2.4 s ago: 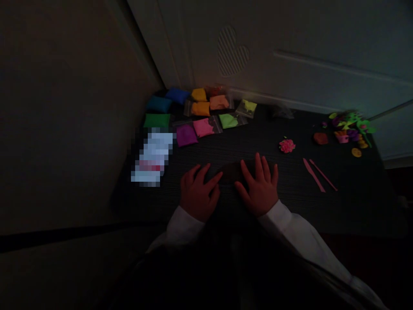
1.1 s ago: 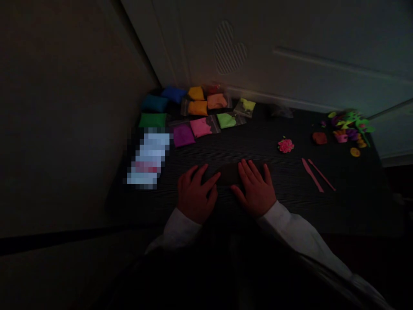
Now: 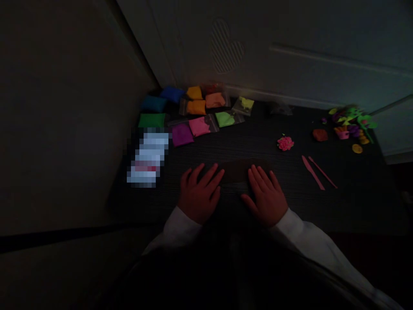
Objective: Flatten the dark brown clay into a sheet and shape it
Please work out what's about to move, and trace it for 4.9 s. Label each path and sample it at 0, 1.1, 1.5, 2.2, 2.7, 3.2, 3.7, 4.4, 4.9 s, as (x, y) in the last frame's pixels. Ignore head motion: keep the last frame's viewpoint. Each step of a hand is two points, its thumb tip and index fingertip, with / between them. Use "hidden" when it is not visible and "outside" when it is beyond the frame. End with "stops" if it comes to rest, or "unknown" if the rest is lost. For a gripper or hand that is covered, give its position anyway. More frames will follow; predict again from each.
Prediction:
dark brown clay sheet: (234, 171) (239, 169) (241, 169) (242, 169) (241, 168) (235, 167) (239, 165) (238, 169) (236, 174)
left hand: (219, 188)/(224, 172) (228, 198)/(235, 181) (220, 186)/(218, 167) (219, 180)/(217, 172) (217, 178)/(217, 169) (209, 172)/(210, 159) (229, 170)/(224, 147) (209, 170)/(211, 167) (203, 179)/(209, 167)
right hand: (242, 195)/(248, 170) (243, 197)/(245, 174) (267, 178)/(272, 160) (267, 174)/(270, 159) (264, 171)/(267, 153) (260, 166)/(256, 157) (261, 164)/(260, 152) (267, 168)/(265, 155) (272, 176)/(263, 166)

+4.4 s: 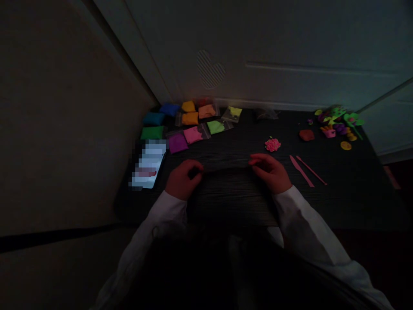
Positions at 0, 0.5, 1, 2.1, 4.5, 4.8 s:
dark brown clay sheet: (226, 171) (225, 176) (225, 177) (228, 174) (242, 193) (242, 183)
left hand: (201, 173)/(203, 170) (195, 181)/(201, 170) (206, 178)/(207, 174) (206, 171)/(205, 167) unknown
right hand: (253, 168)/(250, 157) (259, 176)/(250, 167) (241, 178)/(241, 168) (251, 171)/(253, 165) (300, 193)/(301, 178) (286, 185)/(288, 173)

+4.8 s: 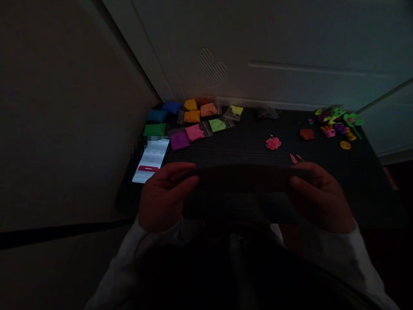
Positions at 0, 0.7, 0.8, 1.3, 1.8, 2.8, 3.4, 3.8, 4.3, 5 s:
dark brown clay sheet: (244, 178) (236, 181) (236, 181) (235, 180) (235, 180) (243, 181) (245, 180) (248, 178) (247, 180) (245, 183)
right hand: (288, 180)/(290, 168) (263, 192)/(259, 175) (255, 191)/(254, 170) (239, 190)/(237, 168) (239, 189)/(235, 170) (269, 191)/(267, 175) (268, 189)/(268, 175) (268, 189)/(269, 175) (276, 186)/(274, 173) unknown

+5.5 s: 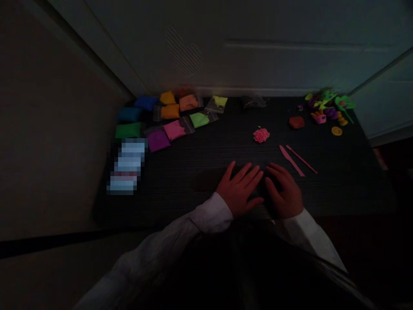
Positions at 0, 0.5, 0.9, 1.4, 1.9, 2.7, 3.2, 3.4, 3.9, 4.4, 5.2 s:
dark brown clay sheet: (230, 179) (230, 178) (226, 178) (225, 178) (224, 179) (220, 180) (220, 180) (223, 180) (223, 179) (221, 179) (220, 178)
left hand: (262, 197)/(262, 174) (203, 197)/(205, 180) (206, 199)/(205, 180) (212, 200)/(210, 178) (215, 203)/(212, 178) (218, 207)/(216, 179) (219, 210)/(217, 179) (223, 210)/(222, 179) (223, 208)/(219, 177) (221, 202)/(212, 173) (214, 200)/(204, 172)
right hand: (267, 181)/(266, 168) (258, 187)/(258, 169) (249, 191)/(248, 172) (245, 193)/(243, 173) (241, 193)/(238, 174) (226, 204)/(223, 180) (225, 205)/(224, 179) (224, 204)/(226, 178) (228, 200)/(229, 176) (228, 199)/(231, 173) (230, 197)/(234, 173)

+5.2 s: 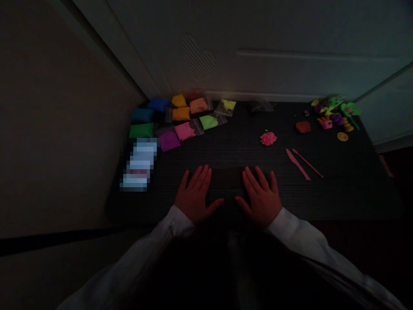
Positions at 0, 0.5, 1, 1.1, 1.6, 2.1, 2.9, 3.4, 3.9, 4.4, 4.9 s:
dark brown clay sheet: (227, 178) (227, 178) (227, 179) (228, 178) (228, 178) (244, 178) (244, 176) (237, 174) (234, 176) stops
left hand: (221, 199)/(212, 172) (218, 199)/(209, 171) (215, 199)/(205, 172) (214, 200)/(205, 173) (213, 197)/(202, 171) (248, 187)/(245, 169) (243, 184)/(239, 165) (235, 181)/(235, 166) (231, 183)/(233, 167) (233, 189)/(234, 173) (236, 193)/(231, 171)
right hand: (237, 197)/(242, 174) (241, 196)/(247, 173) (245, 194)/(250, 173) (246, 192)/(250, 173) (248, 192)/(256, 172) (253, 189)/(263, 169) (248, 187)/(251, 169) (238, 185)/(238, 167) (238, 187)/(236, 169) (237, 189)/(235, 172) (239, 189)/(238, 172)

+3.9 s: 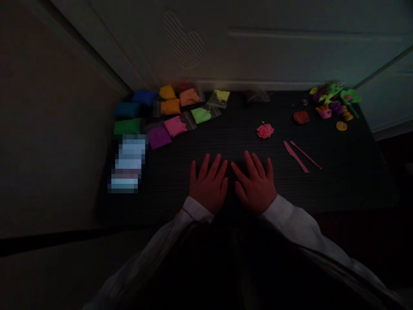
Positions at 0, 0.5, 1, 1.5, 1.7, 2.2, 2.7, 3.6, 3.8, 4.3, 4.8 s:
dark brown clay sheet: (230, 172) (230, 173) (230, 173) (229, 173) (229, 174) (228, 174) (227, 173) (238, 171) stops
left hand: (227, 179)/(228, 162) (229, 185)/(230, 168) (232, 189)/(227, 166) (231, 190)/(224, 166) (228, 189)/(218, 165) (223, 189)/(212, 165) (218, 189)/(206, 166) (237, 178)/(239, 162) (237, 177)/(238, 162) (237, 167)/(239, 161) (239, 169)/(240, 163)
right hand: (235, 183)/(232, 165) (234, 185)/(231, 168) (236, 185)/(234, 168) (239, 183)/(237, 167) (241, 184)/(240, 167) (245, 183)/(246, 166) (244, 183)/(249, 166) (241, 181)/(243, 163) (245, 179)/(247, 160) (250, 173)/(244, 162) (248, 171)/(243, 160)

